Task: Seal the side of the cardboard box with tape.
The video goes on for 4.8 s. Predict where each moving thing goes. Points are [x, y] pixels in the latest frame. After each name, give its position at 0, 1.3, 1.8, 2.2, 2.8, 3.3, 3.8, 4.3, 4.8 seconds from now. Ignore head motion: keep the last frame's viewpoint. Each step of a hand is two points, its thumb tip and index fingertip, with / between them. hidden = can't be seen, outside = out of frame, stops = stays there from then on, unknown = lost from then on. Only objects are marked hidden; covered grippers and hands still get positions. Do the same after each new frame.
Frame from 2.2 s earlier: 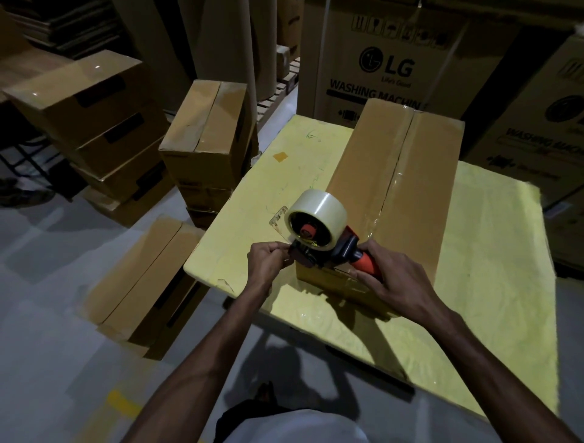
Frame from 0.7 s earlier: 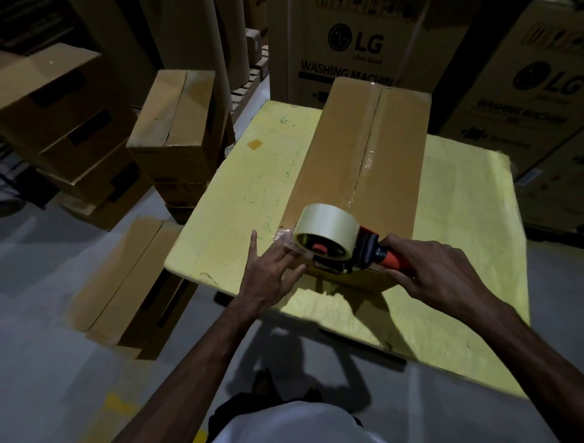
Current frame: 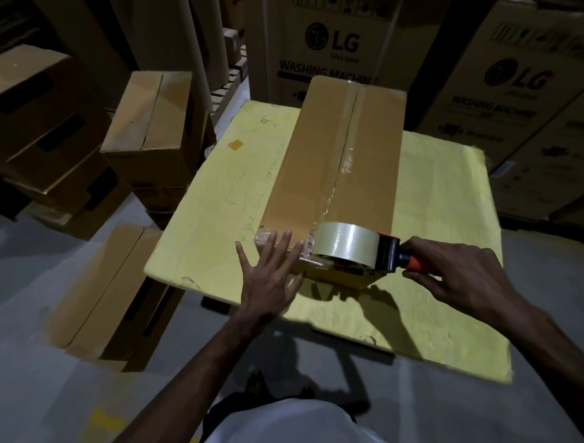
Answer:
red and black tape dispenser: [360, 249] [395, 261] [400, 272] [436, 280] [448, 295] [427, 283] [421, 288] [433, 283] [423, 286]
left hand: [302, 272]/[299, 238] [345, 291]/[343, 256] [345, 291]/[354, 270] [354, 288]/[361, 264] [352, 288]/[360, 261] [378, 284]/[370, 251] [374, 284]/[377, 258] [368, 278]/[379, 256] [365, 279]/[373, 257]
right hand: [410, 278]/[407, 253] [445, 296]/[444, 269] [455, 307]/[453, 279] [479, 316]/[482, 288] [471, 321]/[469, 295] [435, 307]/[440, 307] [434, 320]/[437, 310] [471, 309]/[478, 297] [453, 311]/[457, 301]

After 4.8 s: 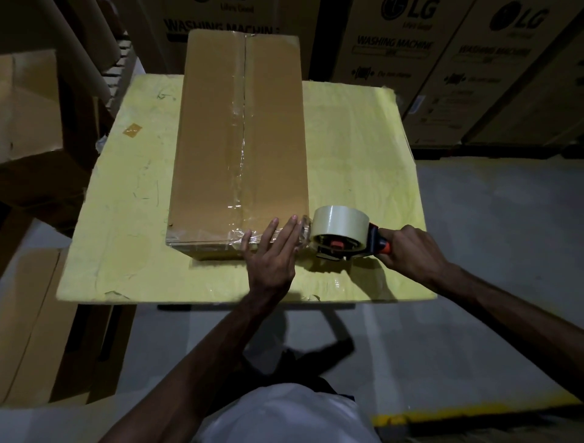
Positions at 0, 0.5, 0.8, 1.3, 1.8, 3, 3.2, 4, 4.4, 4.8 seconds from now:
red and black tape dispenser: [347, 235] [349, 256] [365, 226] [351, 198] [330, 191] stops
left hand: [293, 242]/[295, 219] [290, 251]/[303, 228] [314, 251]/[307, 225] [312, 233]/[303, 228] [319, 244]/[301, 223] [239, 246]/[239, 240] [201, 245]/[204, 233] [174, 251]/[184, 234] [189, 248]/[178, 237] [201, 245]/[175, 229]
right hand: [377, 250]/[380, 240] [386, 264]/[389, 263] [372, 252]/[387, 264] [337, 217]/[340, 232] [317, 217]/[329, 220] [259, 243]/[271, 237] [281, 242]/[284, 228] [313, 243]/[293, 223] [299, 247]/[298, 231] [291, 252]/[294, 223]

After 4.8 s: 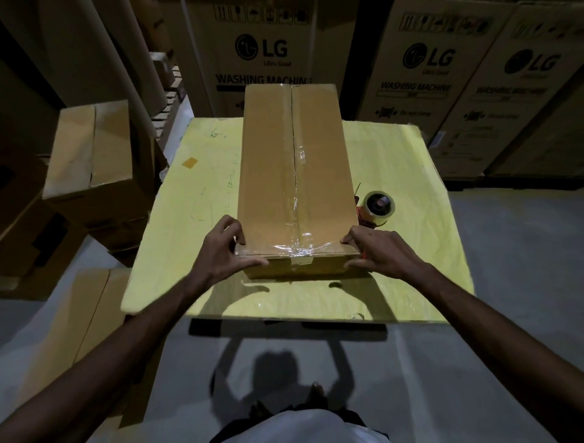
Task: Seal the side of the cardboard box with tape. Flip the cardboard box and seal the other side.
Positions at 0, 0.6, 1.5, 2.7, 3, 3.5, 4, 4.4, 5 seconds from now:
long brown cardboard box: [297, 177] [292, 175] [268, 167] [242, 148] [246, 163] [241, 164] stops
red and black tape dispenser: [372, 214] [372, 214] [372, 214] [372, 214] [372, 214] [372, 214] [369, 215] [401, 208] [404, 172]
left hand: [263, 257]/[241, 242] [240, 219]/[235, 229] [179, 170]/[151, 163] [146, 121]/[127, 117] [168, 146]/[153, 144] [272, 172]/[265, 158] [309, 188]/[308, 178] [365, 180]/[368, 181] [372, 134]/[366, 163]
right hand: [343, 265]/[345, 239] [334, 212]/[343, 207] [222, 212]/[239, 219] [321, 170]/[342, 172] [313, 191]/[341, 192] [372, 219]/[389, 229] [363, 232]/[373, 237] [394, 227]/[398, 231] [386, 195]/[403, 195]

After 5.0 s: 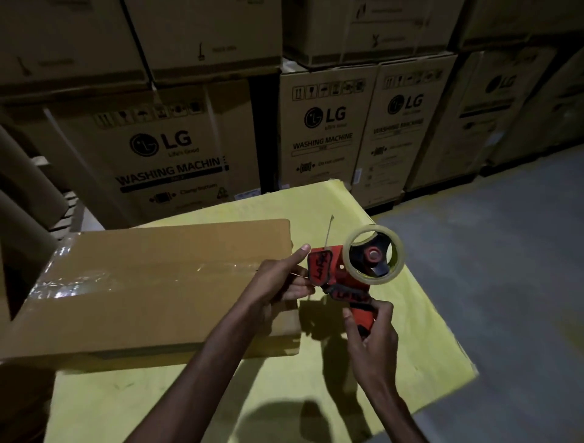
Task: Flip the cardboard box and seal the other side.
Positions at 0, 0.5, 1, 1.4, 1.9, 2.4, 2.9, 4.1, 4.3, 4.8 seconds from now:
red and black tape dispenser: [353, 272] [329, 257] [325, 212] [308, 203] [306, 202] [305, 202] [297, 200] [301, 234] [302, 233] [301, 265]
left hand: [307, 247]/[311, 274] [275, 265]/[280, 266] [282, 214]/[283, 218] [273, 209]/[276, 213] [278, 218]/[273, 206] [272, 232]/[284, 226] [274, 239]/[283, 228] [288, 230]/[295, 225] [280, 234]/[289, 226] [287, 230]/[295, 222]
right hand: [346, 310]/[363, 304] [319, 300]/[344, 288] [311, 249]/[332, 223] [298, 241]/[315, 216] [297, 242]/[311, 217] [296, 240]/[310, 216] [292, 242]/[302, 213] [291, 280]/[304, 252] [291, 279]/[305, 251] [289, 320]/[304, 287]

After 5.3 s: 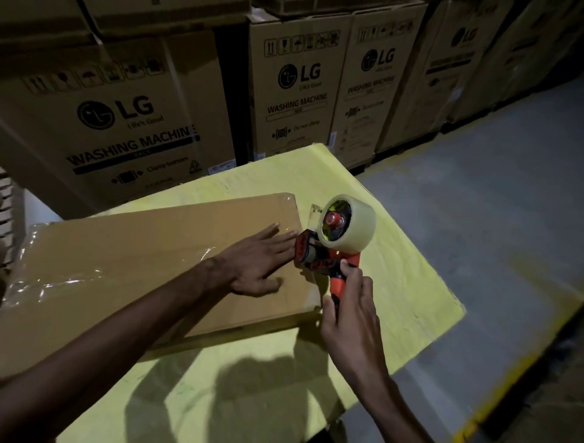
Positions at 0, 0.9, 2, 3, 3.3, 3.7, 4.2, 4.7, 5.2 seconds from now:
red and black tape dispenser: [336, 240] [352, 291] [342, 313] [345, 335] [343, 331] [341, 338] [344, 333] [347, 343] [346, 345]
left hand: [288, 277]/[307, 241] [303, 308]/[307, 240] [304, 315]/[315, 274] [308, 315]/[314, 266] [314, 307]/[319, 272] [311, 314]/[319, 277] [322, 308]/[327, 281] [315, 314]/[327, 288] [315, 316]/[325, 287]
right hand: [328, 292]/[340, 262] [347, 355]/[358, 316] [354, 369]/[348, 324] [341, 388]/[351, 348] [342, 383]/[354, 344] [337, 393]/[351, 354] [334, 391]/[351, 355] [328, 396]/[351, 364] [330, 397]/[354, 366]

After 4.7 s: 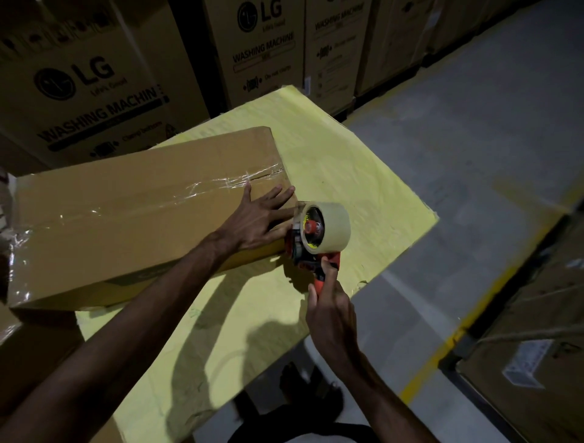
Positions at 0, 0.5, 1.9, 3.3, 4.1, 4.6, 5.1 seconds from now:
red and black tape dispenser: [318, 241] [317, 242] [345, 218] [332, 204] stops
left hand: [290, 225]/[300, 205] [291, 228]/[299, 204] [298, 227]/[299, 205] [300, 226]/[290, 194] unknown
right hand: [308, 287]/[323, 257] [309, 286]/[326, 258] [336, 233]/[353, 230] [299, 214]/[297, 202] unknown

